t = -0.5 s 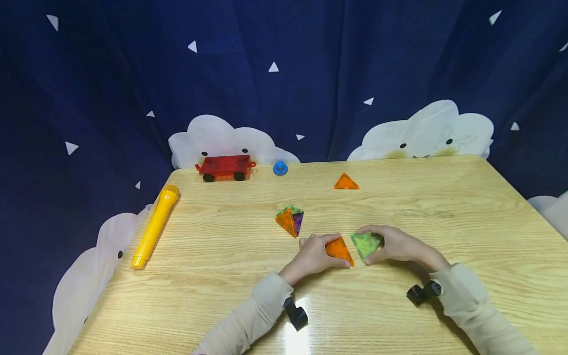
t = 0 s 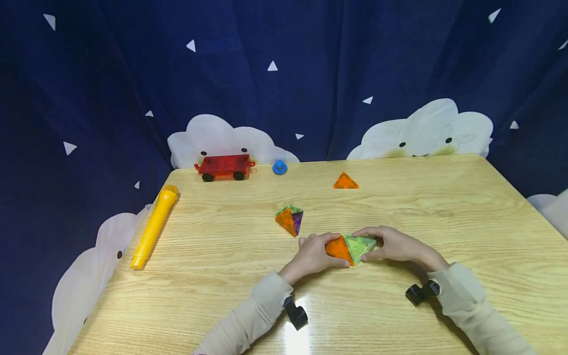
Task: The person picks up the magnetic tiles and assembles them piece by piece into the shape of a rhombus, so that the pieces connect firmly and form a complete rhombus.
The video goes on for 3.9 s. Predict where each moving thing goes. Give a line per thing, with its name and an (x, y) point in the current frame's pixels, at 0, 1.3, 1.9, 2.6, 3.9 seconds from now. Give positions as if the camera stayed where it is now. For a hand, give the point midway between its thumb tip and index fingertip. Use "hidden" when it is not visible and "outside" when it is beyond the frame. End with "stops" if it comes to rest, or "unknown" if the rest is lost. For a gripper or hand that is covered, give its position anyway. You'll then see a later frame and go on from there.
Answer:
orange triangular magnetic tile: (345, 182) (345, 182) (345, 182) (345, 182) (357, 202)
right hand: (359, 246) (358, 246) (357, 223) (348, 199) (363, 218)

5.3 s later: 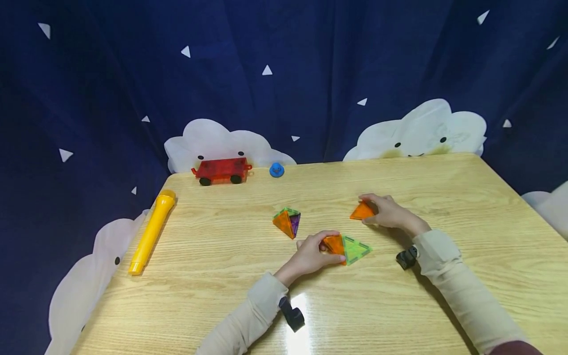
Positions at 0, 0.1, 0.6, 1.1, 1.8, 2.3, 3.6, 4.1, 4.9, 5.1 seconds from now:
orange triangular magnetic tile: (335, 246) (335, 245) (335, 245) (335, 244) (335, 244) (336, 243) (342, 240) (342, 238) (339, 234) (341, 233)
green triangular magnetic tile: (354, 250) (354, 250) (354, 250) (354, 250) (354, 250) (352, 249) (353, 251) (350, 249) (345, 247) (344, 245)
orange triangular magnetic tile: (362, 212) (362, 213) (365, 219) (367, 224) (361, 232) (358, 232) (352, 238) stops
left hand: (345, 245) (345, 245) (345, 245) (345, 244) (345, 244) (345, 242) (350, 239) (347, 237) (338, 234) (327, 222)
right hand: (362, 209) (363, 210) (365, 216) (365, 222) (364, 223) (361, 227) (354, 236) stops

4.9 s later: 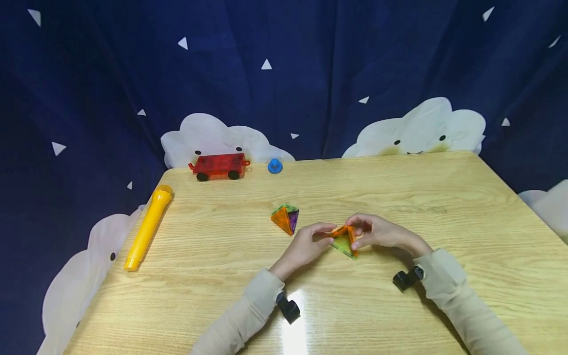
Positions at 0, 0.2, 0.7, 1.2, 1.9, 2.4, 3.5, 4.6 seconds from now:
orange triangular magnetic tile: (338, 232) (339, 230) (350, 218) (351, 216) (346, 215) (334, 214) stops
green triangular magnetic tile: (343, 245) (343, 242) (349, 231) (348, 229) (342, 227) (330, 225) (322, 224) hidden
orange triangular magnetic tile: (352, 240) (354, 238) (362, 225) (360, 224) (354, 224) (341, 222) (332, 223) (332, 220)
orange, green and purple tile pyramid: (286, 218) (286, 218) (286, 218) (287, 219) (299, 224) (303, 223) (309, 222) (315, 219)
left hand: (337, 232) (326, 219) (288, 201) (290, 213) (305, 221) (309, 220) (317, 220) (324, 216)
right hand: (351, 237) (352, 235) (361, 226) (354, 227) (349, 227) (338, 223) (329, 223) (329, 221)

